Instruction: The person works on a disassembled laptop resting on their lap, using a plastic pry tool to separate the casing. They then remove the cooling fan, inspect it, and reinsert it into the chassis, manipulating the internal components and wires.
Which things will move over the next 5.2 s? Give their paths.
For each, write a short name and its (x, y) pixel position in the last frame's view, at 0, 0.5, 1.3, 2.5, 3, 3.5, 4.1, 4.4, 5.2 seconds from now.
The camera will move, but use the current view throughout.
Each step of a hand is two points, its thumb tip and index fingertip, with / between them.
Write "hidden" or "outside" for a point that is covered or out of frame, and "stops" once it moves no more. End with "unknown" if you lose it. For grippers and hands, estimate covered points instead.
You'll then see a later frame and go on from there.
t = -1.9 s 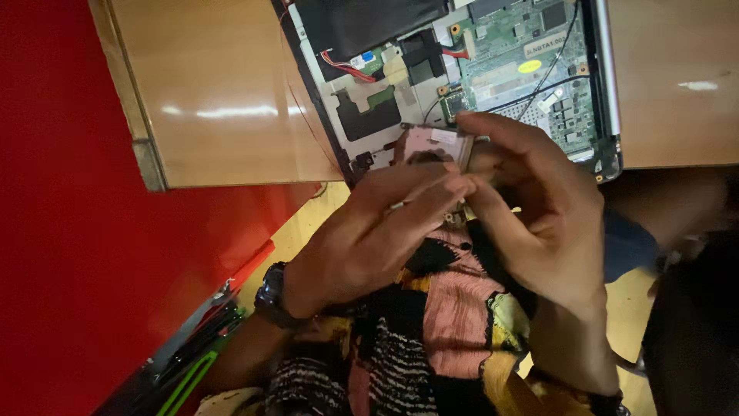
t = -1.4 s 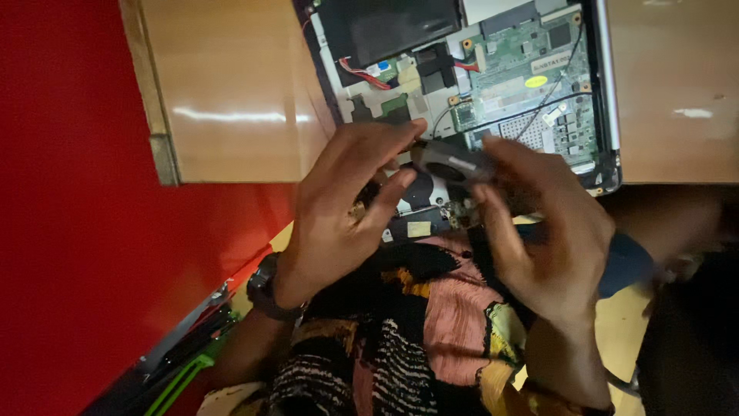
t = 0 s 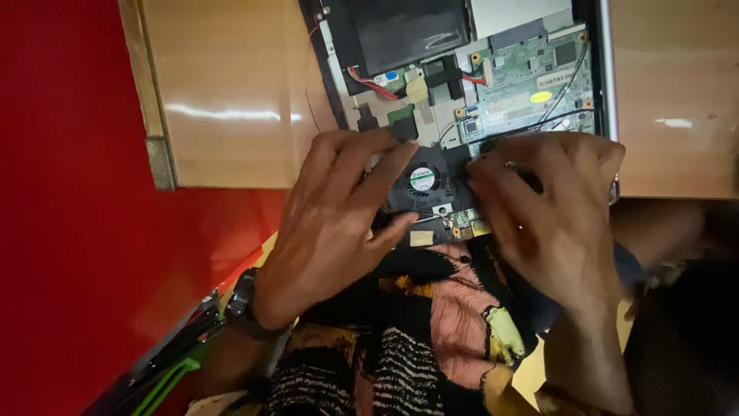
black cooling fan: (424, 180) (425, 179) (427, 188) (445, 175) stops
thin black wire: (540, 121) (540, 121) (540, 121) (540, 121) (540, 121) (541, 134) (542, 103) (545, 86) (544, 80)
left hand: (423, 216)/(411, 145) (419, 215)/(410, 144) (414, 225)/(417, 158) (401, 105)/(407, 83) (484, 123)/(486, 111) (488, 123)/(487, 108) (455, 130)/(462, 128) (450, 131)/(454, 132) (451, 123)/(450, 128)
right hand: (484, 177)/(478, 163) (487, 172)/(490, 147) (495, 175)/(492, 158) (506, 179)/(502, 176) (501, 175)/(500, 168) (504, 177)/(505, 172) (535, 143)/(511, 136) (511, 132)/(490, 131) (482, 136)/(472, 128)

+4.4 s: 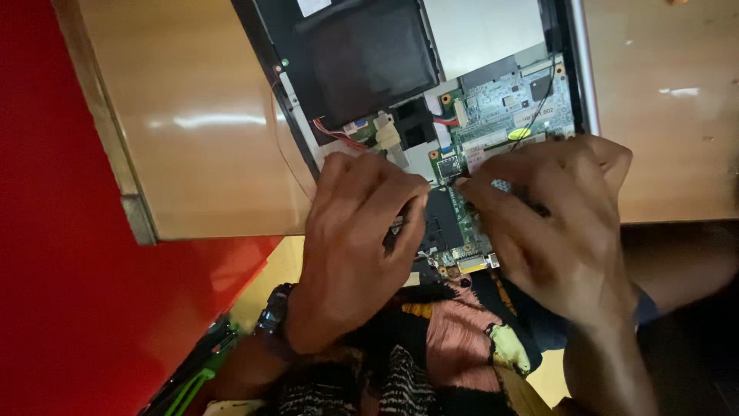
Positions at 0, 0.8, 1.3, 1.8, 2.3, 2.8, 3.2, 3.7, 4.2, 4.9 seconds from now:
thin black wire: (514, 144) (519, 139) (512, 148) (511, 152) (506, 153) (510, 157) (504, 166) (481, 149) (482, 147) (484, 160)
left hand: (419, 190)/(422, 193) (419, 182)/(418, 188) (416, 180)/(412, 196) (412, 172)/(409, 183) (416, 168)/(413, 178) (414, 156)/(416, 159) (372, 158)/(368, 155) (357, 144)/(358, 125) (393, 135)/(417, 129) (438, 177)/(460, 169)
right hand: (482, 191)/(461, 189) (455, 190)/(443, 181) (452, 198)/(445, 181) (464, 199)/(447, 186) (467, 220)/(461, 183) (451, 223)/(460, 200) (459, 187)/(458, 203) (432, 201)/(425, 171) (587, 184)/(566, 175) (481, 205)/(471, 204)

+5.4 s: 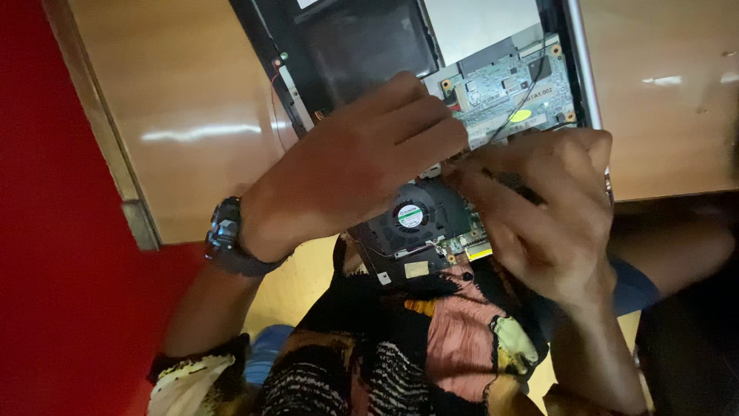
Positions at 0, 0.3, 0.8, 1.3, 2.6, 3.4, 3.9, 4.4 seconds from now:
thin black wire: (491, 139) (506, 112) (453, 132) (444, 132) (456, 137) (459, 129) stops
left hand: (447, 154)/(457, 151) (459, 137)/(459, 134) (417, 148)/(410, 152) (410, 126)/(410, 135) (445, 139)/(435, 135) (442, 137)/(439, 130) (429, 132)/(433, 124) (413, 118)/(418, 115)
right hand: (462, 183)/(450, 181) (465, 161)/(444, 155) (468, 166)/(447, 158) (446, 184)/(439, 158) (452, 170)/(452, 159) (463, 172)/(455, 159) (464, 165)/(457, 149) (460, 156)/(462, 137)

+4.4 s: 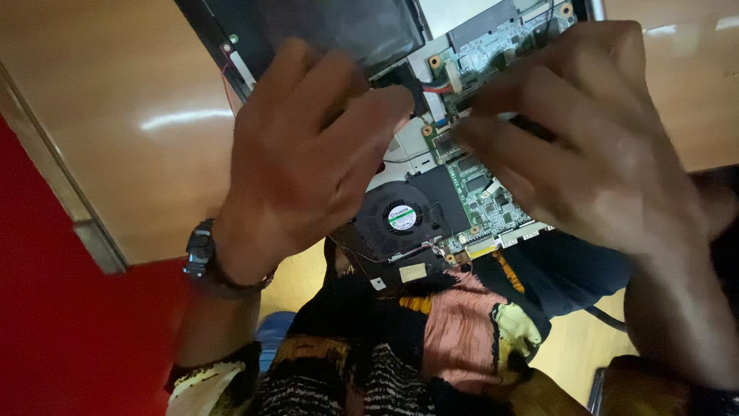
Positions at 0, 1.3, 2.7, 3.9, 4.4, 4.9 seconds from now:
thin black wire: (454, 122) (445, 127) (444, 130) (450, 126) (472, 110) (472, 110)
left hand: (395, 109)/(401, 108) (436, 146)/(442, 134) (439, 145)/(434, 139) (424, 133)/(420, 133) (397, 181)/(395, 135) (363, 202)/(351, 158)
right hand: (453, 151)/(455, 129) (450, 126)/(455, 110) (450, 165)/(448, 114) (458, 153)/(459, 79) (585, 193)/(577, 161) (623, 174)/(609, 168)

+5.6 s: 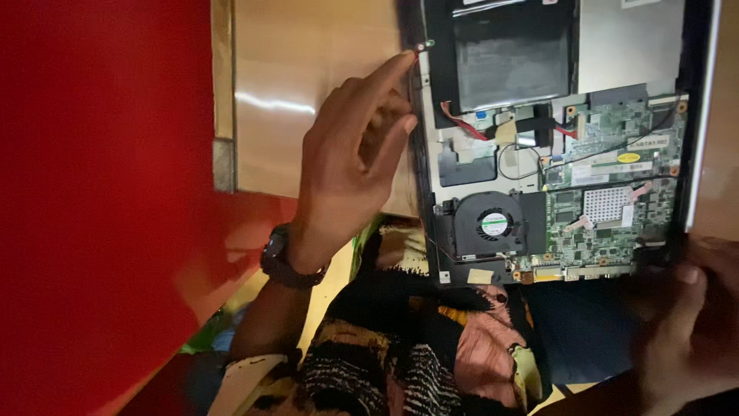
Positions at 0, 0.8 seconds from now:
opened laptop: (552, 133) (542, 145)
left hand: (410, 125)/(400, 65) (422, 178)/(417, 129)
right hand: (698, 264)/(692, 250) (504, 266)/(503, 253)

